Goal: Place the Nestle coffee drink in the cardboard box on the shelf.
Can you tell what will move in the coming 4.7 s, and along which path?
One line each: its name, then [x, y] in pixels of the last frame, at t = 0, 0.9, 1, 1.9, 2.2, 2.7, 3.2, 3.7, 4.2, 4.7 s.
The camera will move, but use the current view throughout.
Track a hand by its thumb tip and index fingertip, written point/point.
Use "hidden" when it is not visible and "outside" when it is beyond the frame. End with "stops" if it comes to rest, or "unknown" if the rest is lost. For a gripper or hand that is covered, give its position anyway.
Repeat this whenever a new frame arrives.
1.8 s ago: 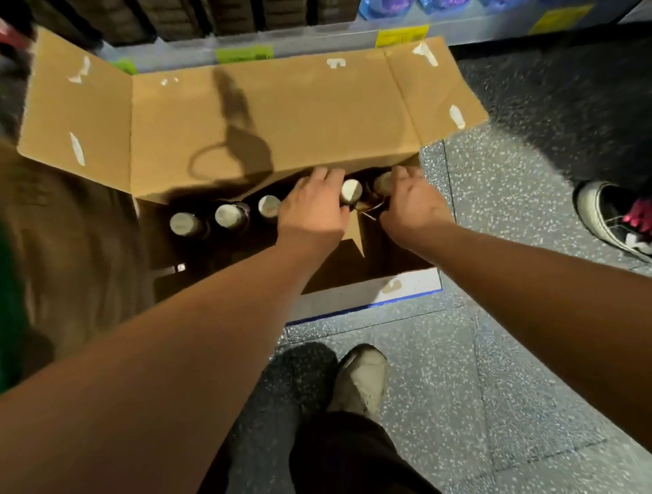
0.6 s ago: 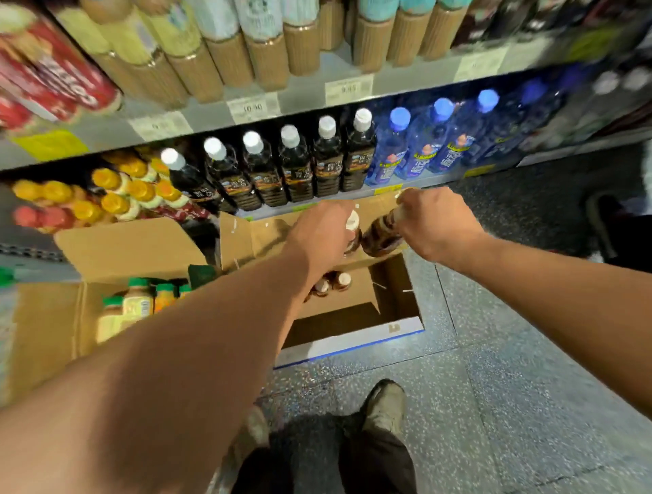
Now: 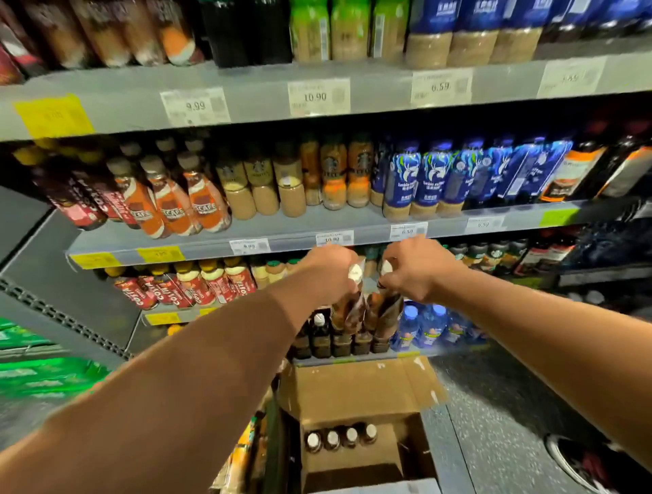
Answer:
orange Nescafe coffee bottle: [348, 308] [208, 186] [175, 170] outside outside [83, 5] outside outside outside outside
orange Nescafe coffee bottle: [383, 308] [269, 171] [236, 153] outside outside outside outside outside outside outside
left hand: [356, 280]/[351, 268] [219, 135]/[213, 128] [181, 111]/[184, 109] outside outside outside [127, 21]/outside [133, 63]/[117, 38] [137, 50]/[127, 36] [137, 51]/[126, 40]
right hand: [385, 273]/[395, 272] [271, 102]/[279, 108] [248, 85]/[261, 92] outside outside outside [144, 26]/[166, 27] [146, 55]/[171, 43] [156, 48]/[175, 56] [168, 51]/[195, 51]

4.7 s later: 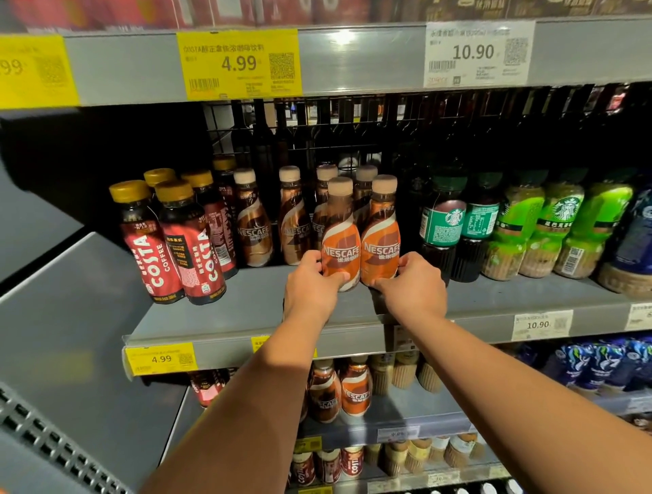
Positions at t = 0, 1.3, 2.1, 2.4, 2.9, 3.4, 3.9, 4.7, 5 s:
left hand: [348, 271]/[329, 256] [399, 410]/[383, 385] outside outside outside outside outside outside outside
right hand: [375, 270]/[394, 267] [472, 413]/[477, 398] outside outside outside outside outside outside outside

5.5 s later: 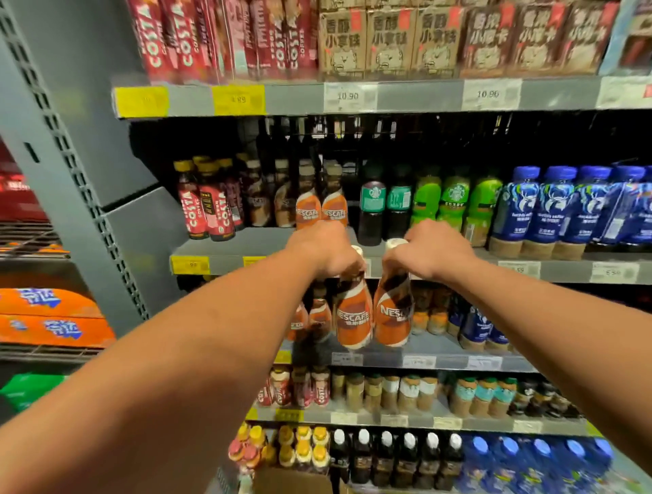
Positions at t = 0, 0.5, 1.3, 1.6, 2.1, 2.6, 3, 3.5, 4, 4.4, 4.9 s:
orange Nescafe coffee bottle: [352, 308] [279, 253] [252, 210] [253, 210] [258, 210] [261, 207] [264, 207] [262, 206] stops
orange Nescafe coffee bottle: [393, 304] [316, 252] [282, 210] [280, 212] [285, 211] [288, 207] [289, 208] [288, 206] [284, 210] stops
left hand: [364, 262]/[340, 262] [285, 211]/[276, 214] [256, 174]/[243, 177] [256, 174]/[246, 177] [262, 229]/[251, 222] [261, 225]/[250, 221] [262, 221]/[252, 218] [257, 228]/[252, 222] [264, 234]/[258, 229] [283, 265]/[278, 258] [343, 349]/[338, 338]
right hand: [388, 259]/[411, 264] [315, 210]/[330, 214] [272, 175]/[287, 179] [267, 178]/[281, 186] [283, 233]/[288, 232] [281, 228]/[287, 233] [280, 225]/[287, 233] [286, 229]/[289, 232] [297, 239]/[309, 238] [323, 276]/[336, 271] [379, 352]/[390, 352]

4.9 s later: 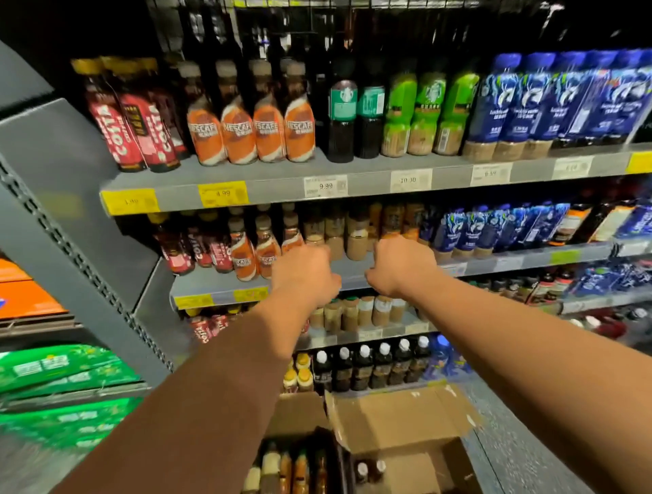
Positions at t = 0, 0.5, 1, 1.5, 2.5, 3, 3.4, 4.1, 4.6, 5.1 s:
orange Nescafe coffee bottle: [361, 473] [361, 473] [361, 473] [364, 470] [371, 466] [386, 418] [389, 360] [353, 251] [289, 172] [260, 120]
orange Nescafe coffee bottle: [377, 471] [377, 471] [377, 471] [377, 471] [383, 464] [402, 416] [415, 356] [399, 240] [334, 159] [296, 103]
left hand: [333, 270]/[325, 260] [380, 330]/[371, 323] [384, 403]/[377, 396] [375, 461]/[372, 460] [366, 463]/[362, 461] [380, 413]/[375, 407] [380, 340]/[376, 336] [345, 194]/[334, 196] [279, 103]/[273, 110] [247, 51]/[241, 59]
right hand: [371, 268]/[383, 265] [414, 331]/[414, 322] [414, 408]/[419, 405] [398, 465]/[399, 458] [385, 461]/[384, 455] [400, 413]/[404, 411] [405, 341]/[414, 342] [382, 195]/[400, 202] [327, 104]/[345, 115] [287, 50]/[297, 54]

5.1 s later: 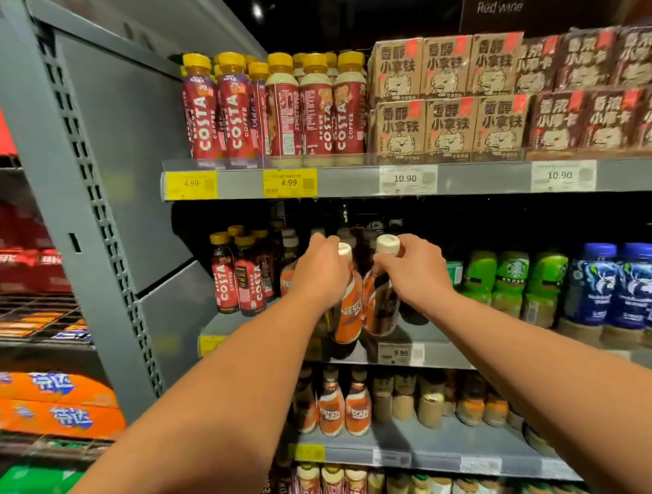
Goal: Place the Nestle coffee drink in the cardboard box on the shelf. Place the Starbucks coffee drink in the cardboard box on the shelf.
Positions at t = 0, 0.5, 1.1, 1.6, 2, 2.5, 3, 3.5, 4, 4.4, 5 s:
orange Nescafe coffee bottle: [346, 303] [331, 292] [324, 292] [335, 292] [343, 292] [351, 291] stops
orange Nescafe coffee bottle: [381, 293] [361, 288] [355, 292] [368, 293] [374, 293] [383, 293] stops
left hand: [343, 249]/[336, 251] [328, 243]/[327, 248] [332, 285]/[325, 270] [337, 319]/[326, 291] [346, 320]/[336, 292] [350, 318]/[343, 289] [342, 323]/[335, 295] [336, 349]/[329, 339] [280, 491]/[276, 479] outside outside
right hand: [376, 249]/[384, 249] [354, 249]/[363, 250] [350, 301]/[355, 280] [349, 316]/[376, 294] [357, 320]/[379, 295] [365, 322]/[385, 300] [382, 318]/[404, 305] [382, 360]/[393, 355] outside outside outside

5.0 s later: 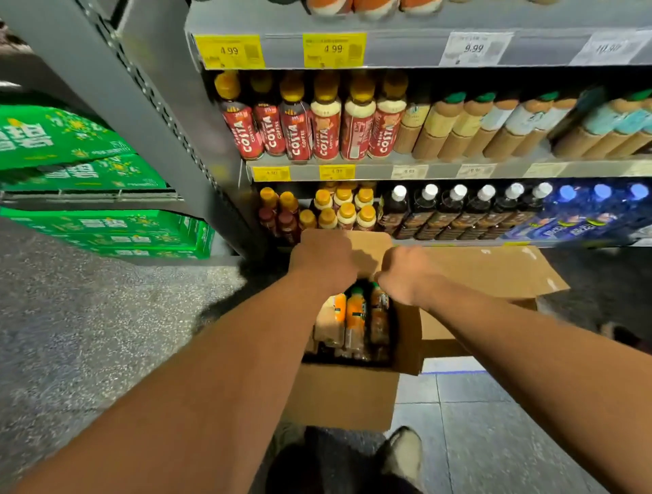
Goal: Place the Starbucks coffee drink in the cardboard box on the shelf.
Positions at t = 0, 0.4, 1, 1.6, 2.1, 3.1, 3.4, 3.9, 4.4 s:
Starbucks latte bottle with yellow label: [278, 403] [278, 403] [306, 307] [316, 309] [358, 262] hidden hidden hidden hidden
Starbucks latte bottle with yellow label: [324, 310] [324, 310] [323, 305] [335, 309] [371, 274] outside outside hidden outside
left hand: [351, 260]/[344, 255] [329, 308]/[327, 304] [310, 328]/[292, 311] [330, 334]/[311, 326] [357, 289]/[350, 277] [514, 88]/[496, 57] outside/[646, 2] outside outside
right hand: [379, 275]/[387, 275] [345, 310]/[352, 312] [317, 330]/[329, 322] [331, 333]/[342, 324] [367, 313]/[362, 297] [526, 103]/[508, 102] outside outside outside

